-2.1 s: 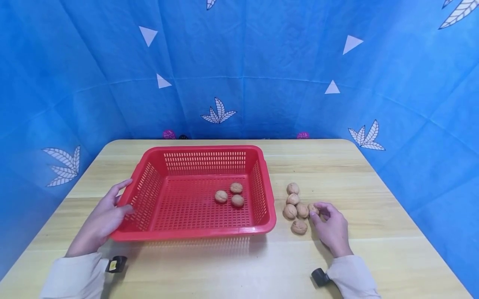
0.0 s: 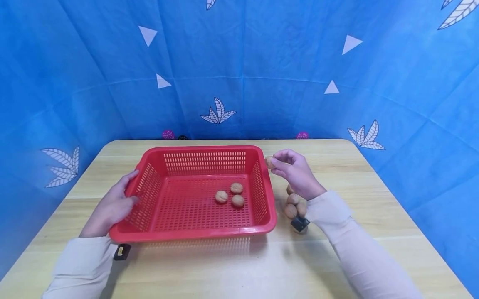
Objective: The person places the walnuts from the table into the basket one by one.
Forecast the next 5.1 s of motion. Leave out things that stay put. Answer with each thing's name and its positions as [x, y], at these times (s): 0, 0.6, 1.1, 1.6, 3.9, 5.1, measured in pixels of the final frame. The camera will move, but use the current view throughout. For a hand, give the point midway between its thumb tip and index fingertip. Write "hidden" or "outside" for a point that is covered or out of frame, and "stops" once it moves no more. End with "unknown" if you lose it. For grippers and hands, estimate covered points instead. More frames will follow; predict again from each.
walnut: [270, 163] [259, 157] [247, 154] [234, 155] [190, 197] [190, 197]
right hand: [270, 159] [258, 153] [246, 150] [231, 150] [218, 158] [289, 166]

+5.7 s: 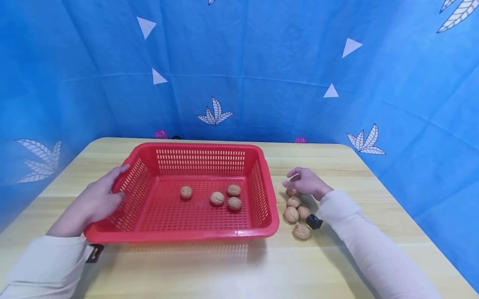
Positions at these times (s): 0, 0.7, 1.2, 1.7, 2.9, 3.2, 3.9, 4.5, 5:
walnut: [292, 191] [292, 189] [290, 180] [285, 170] [268, 154] [264, 152] [251, 150] [234, 149] [223, 158]
right hand: [283, 180] [286, 185] [284, 175] [280, 164] [263, 148] [258, 147] [243, 147] [225, 147] [214, 158]

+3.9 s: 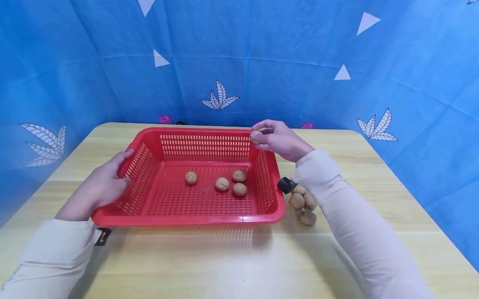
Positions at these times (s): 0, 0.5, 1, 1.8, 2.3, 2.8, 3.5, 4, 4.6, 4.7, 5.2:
walnut: [257, 137] [239, 136] [228, 145] [226, 159] [224, 171] stops
walnut: [299, 190] [299, 190] [299, 190] [299, 190] [299, 190] [299, 190] [299, 190] [299, 190] [298, 188] [297, 187] [294, 173]
left hand: [128, 166] [128, 166] [128, 167] [129, 168] [128, 169] [129, 169] [131, 168] [118, 171] stops
right hand: [249, 133] [230, 133] [219, 145] unknown

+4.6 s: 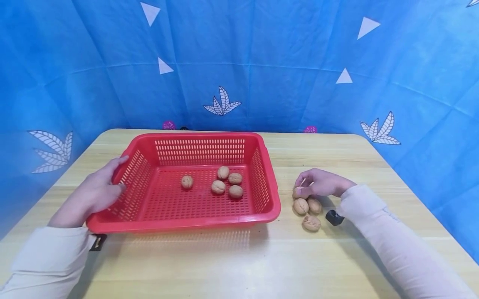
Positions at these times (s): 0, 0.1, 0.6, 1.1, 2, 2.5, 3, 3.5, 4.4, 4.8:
walnut: [301, 192] [300, 190] [297, 177] [291, 161] [271, 146] [257, 141] [241, 138] [226, 139] [217, 156] [213, 165]
right hand: [293, 193] [293, 191] [291, 175] [288, 157] [268, 140] [254, 136] [238, 133] [221, 134] [211, 156] [207, 164]

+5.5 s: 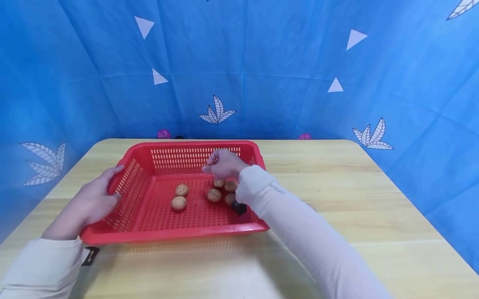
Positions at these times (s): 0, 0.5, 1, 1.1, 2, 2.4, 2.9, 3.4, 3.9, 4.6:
walnut: [309, 212] [309, 212] [309, 212] [309, 212] [309, 212] [309, 212] [309, 212] [310, 211] [309, 186] [307, 171]
right hand: [202, 169] [203, 157] [221, 145] [227, 144] [287, 160] [306, 183] [309, 207] [305, 209] [307, 184] [305, 168]

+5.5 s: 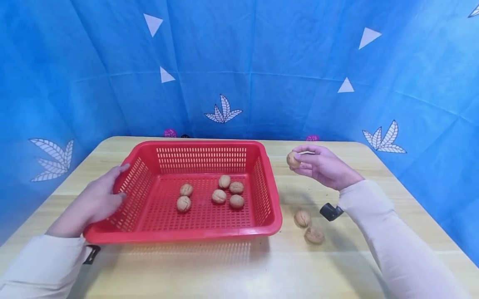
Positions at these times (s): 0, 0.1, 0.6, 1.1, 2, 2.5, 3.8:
walnut: [293, 159] [290, 158] [275, 153] [260, 152] [226, 153] [216, 165] [198, 190]
right hand: [291, 155] [288, 153] [272, 148] [257, 146] [221, 148] [208, 162] [202, 165]

